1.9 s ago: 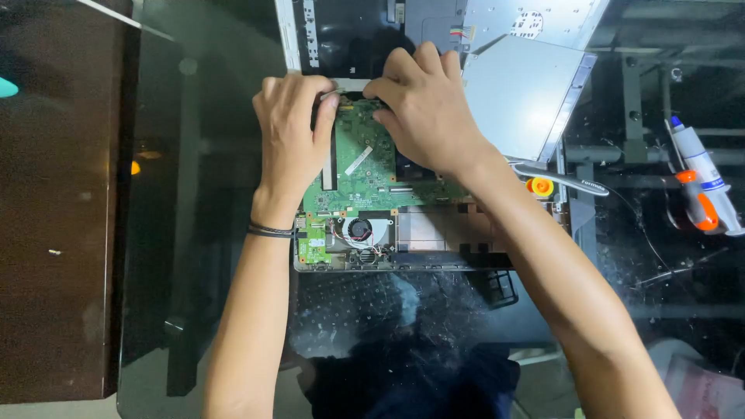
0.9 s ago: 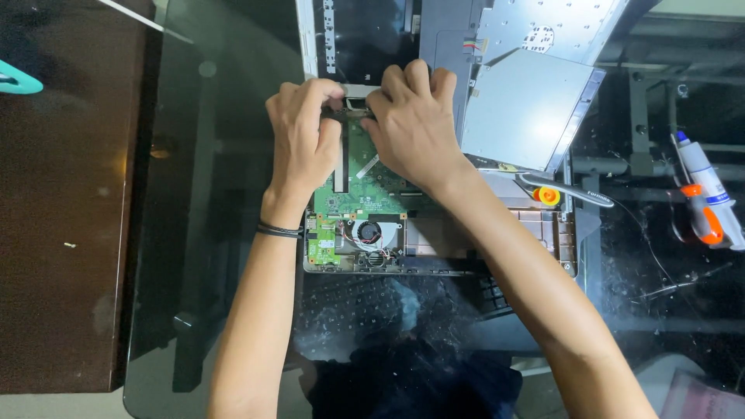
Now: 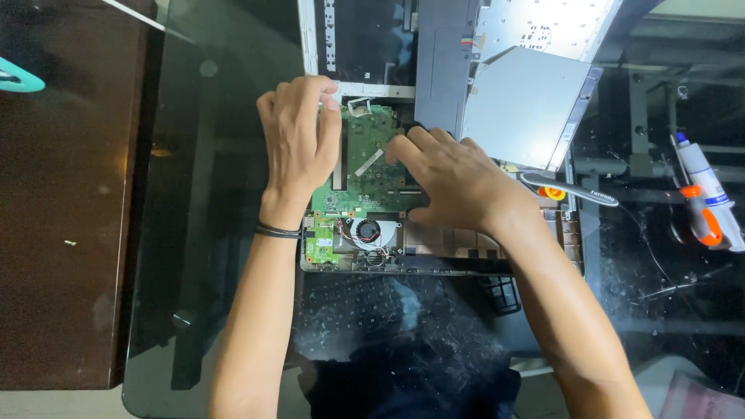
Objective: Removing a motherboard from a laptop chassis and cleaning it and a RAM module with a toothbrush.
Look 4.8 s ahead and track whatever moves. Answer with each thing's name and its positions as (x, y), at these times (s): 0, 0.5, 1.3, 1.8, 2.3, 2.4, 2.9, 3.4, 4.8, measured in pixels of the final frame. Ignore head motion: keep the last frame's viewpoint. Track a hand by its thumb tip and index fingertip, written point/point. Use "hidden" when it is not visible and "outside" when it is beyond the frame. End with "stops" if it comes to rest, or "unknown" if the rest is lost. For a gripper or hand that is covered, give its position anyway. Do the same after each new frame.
left hand: (329, 103)/(334, 95) (314, 99)/(321, 88) (308, 88)/(307, 89) (325, 120)/(300, 98) (323, 123)/(314, 105) (321, 121)/(313, 101) (317, 124)/(314, 102) (317, 125)/(318, 103) (339, 133)/(322, 109)
right hand: (418, 215)/(394, 168) (421, 224)/(422, 189) (418, 207)/(413, 178) (413, 220)/(402, 182) (418, 160)/(413, 151) (418, 154)/(410, 144) (373, 131)/(363, 108) (355, 99)/(370, 93) (373, 85)/(368, 92)

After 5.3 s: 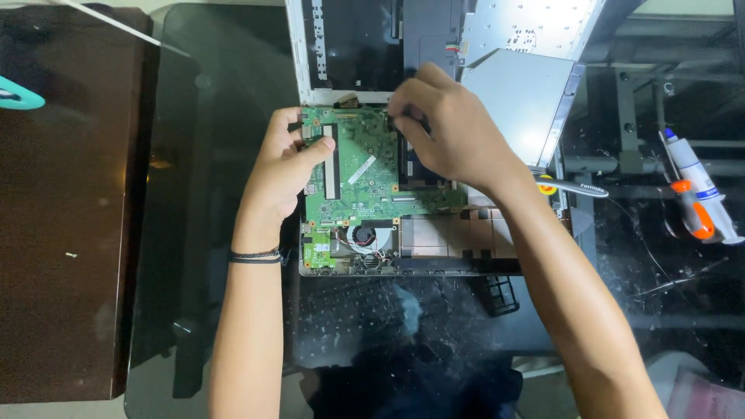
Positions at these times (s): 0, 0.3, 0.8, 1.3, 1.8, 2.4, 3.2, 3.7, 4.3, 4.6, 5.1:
green laptop motherboard: (359, 166) (357, 163) (352, 160) (375, 125) (394, 109) (404, 174) (405, 174) (391, 162) (380, 154) (363, 140) (367, 141)
small green wireless card: hidden hidden hidden hidden hidden (447, 228) (449, 229) (439, 215) (441, 207) (514, 138) (491, 153)
left hand: (331, 140)/(317, 117) (332, 138)/(317, 112) (332, 132)/(320, 111) (314, 99)/(316, 87) (308, 95)/(365, 95) (367, 141)/(358, 96) (354, 130)/(373, 105) (336, 124)/(354, 93) (327, 123)/(344, 94) (305, 117)/(317, 88) (304, 113)/(322, 87)
right hand: (400, 118)/(397, 118) (405, 228)/(417, 179) (415, 220)/(407, 187) (437, 191)/(424, 156) (472, 121)/(480, 117) (493, 131)/(481, 106) (477, 152)/(492, 108) (461, 234)/(456, 166) (447, 232)/(442, 195) (516, 165)/(526, 126) (512, 162)/(513, 119)

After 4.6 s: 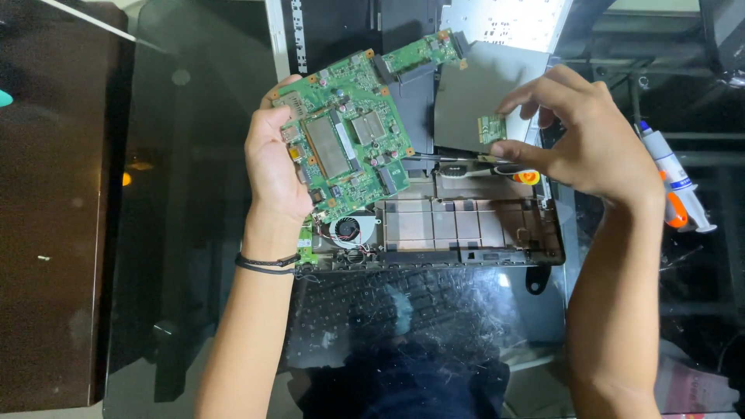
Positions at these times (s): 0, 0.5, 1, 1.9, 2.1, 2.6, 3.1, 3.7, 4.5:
green laptop motherboard: (345, 135) (348, 137) (372, 165) (411, 179) (413, 171) (428, 161) (426, 160) (410, 164) (410, 164)
small green wireless card: (491, 129) (469, 145) (469, 145) hidden hidden hidden hidden hidden hidden
left hand: (284, 112)/(296, 83) (282, 108)/(300, 81) (317, 119)/(337, 93) (339, 128)/(373, 101) (341, 124)/(369, 96) (364, 135)/(356, 99) (346, 181)/(354, 174) (330, 247)/(349, 211) (339, 228)/(347, 210)
right hand: (495, 157)/(503, 118) (492, 155)/(492, 113) (457, 168)/(462, 69) (474, 155)/(471, 106) (478, 149)/(476, 101) (492, 141)/(486, 96) (492, 142)/(483, 98) (490, 148)/(489, 89) (442, 194)/(429, 147)

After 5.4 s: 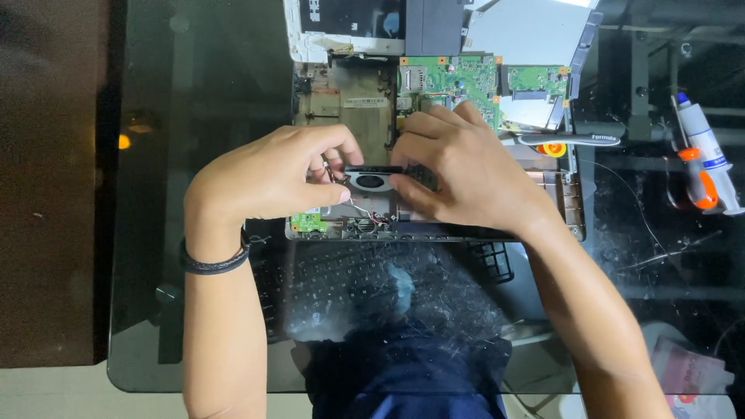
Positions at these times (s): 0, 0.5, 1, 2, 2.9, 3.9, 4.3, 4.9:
green laptop motherboard: (448, 99) (448, 99) (448, 99) (448, 99) (448, 99) (471, 112) (475, 115) (476, 107)
silver laptop cooling fan: (371, 182) (407, 143) (413, 148) (426, 108) (534, 15) (528, 47) stops
red and white twisted wires: (353, 204) (362, 194) (357, 195) (386, 203) stops
left hand: (345, 197)/(353, 169) (356, 181)/(353, 141) (346, 187)/(349, 175) (397, 120)/(386, 97) (376, 98)/(365, 59) (408, 130)/(390, 76) (411, 132)/(398, 80) (409, 124)/(395, 70)
right hand: (391, 185)/(405, 177) (437, 138)/(443, 136) (432, 147)/(444, 143) (424, 151)/(434, 80) (523, 46)/outside (523, 110)/(534, 53) (536, 107)/(540, 64) (528, 111)/(539, 68)

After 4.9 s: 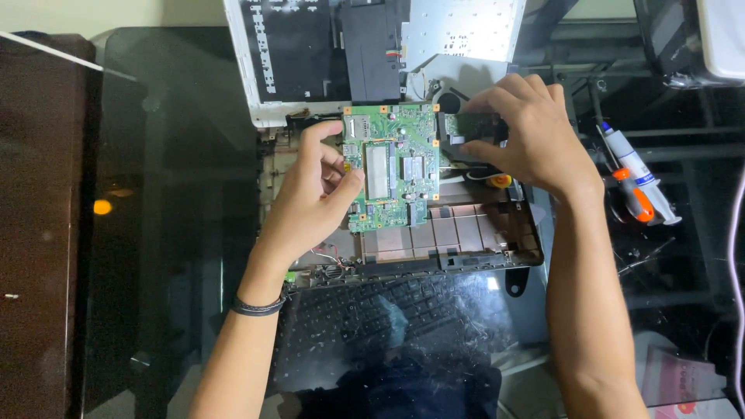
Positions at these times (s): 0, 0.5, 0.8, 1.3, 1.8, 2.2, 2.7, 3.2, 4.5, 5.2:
green laptop motherboard: (393, 166) (379, 155) (363, 148) (351, 149) (303, 143) (171, 117) (187, 122) (304, 149) (320, 158) (323, 158)
black and white toothbrush: (485, 172) (485, 172) (485, 172) (485, 172) (485, 172) (485, 172) (484, 171) (485, 171) (426, 149) (412, 163)
left hand: (358, 175)/(342, 130) (301, 135)/(337, 120) (297, 129)/(354, 97) (283, 130)/(397, 128) (220, 132)/(351, 109) (85, 163)/(240, 82) (102, 135)/(244, 75) (216, 139)/(367, 118) (267, 146)/(367, 112) (279, 145)/(371, 122)
right hand: (468, 151)/(470, 116) (459, 145)/(468, 94) (448, 141)/(463, 98) (441, 134)/(458, 87) (479, 139)/(489, 92) (488, 166)/(496, 135) (484, 185)/(493, 163) (485, 180)/(484, 171) (447, 150)/(440, 137) (428, 158)/(424, 151)

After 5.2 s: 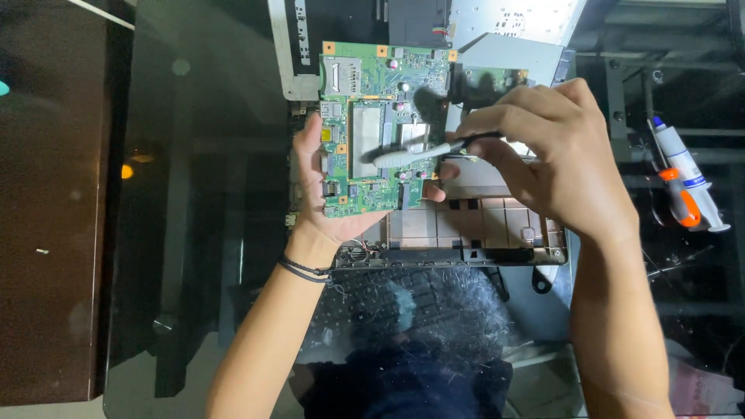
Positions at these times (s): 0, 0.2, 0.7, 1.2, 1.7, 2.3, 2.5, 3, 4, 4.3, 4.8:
black and white toothbrush: (456, 144) (464, 134) (468, 129) (462, 142) (488, 108) (446, 130) (490, 111) (448, 153) (470, 168) (467, 159) (467, 151)
left hand: (314, 117)/(410, 98) (315, 118)/(418, 106) (317, 119)/(420, 108) (321, 126)/(420, 112) (313, 126)/(421, 114) (315, 127)/(427, 120) (309, 127)/(417, 111) (314, 120)/(415, 105) (312, 122)/(394, 94) (320, 131)/(379, 112) (314, 119)/(401, 88)
right hand: (468, 142)/(464, 134) (478, 125)/(477, 122) (484, 114)/(480, 118) (470, 140)/(470, 132) (519, 95)/(520, 109) (468, 120)/(467, 128) (522, 105)/(522, 110) (467, 139)/(467, 142) (488, 174)/(487, 162) (485, 147)/(482, 147) (487, 143)/(480, 134)

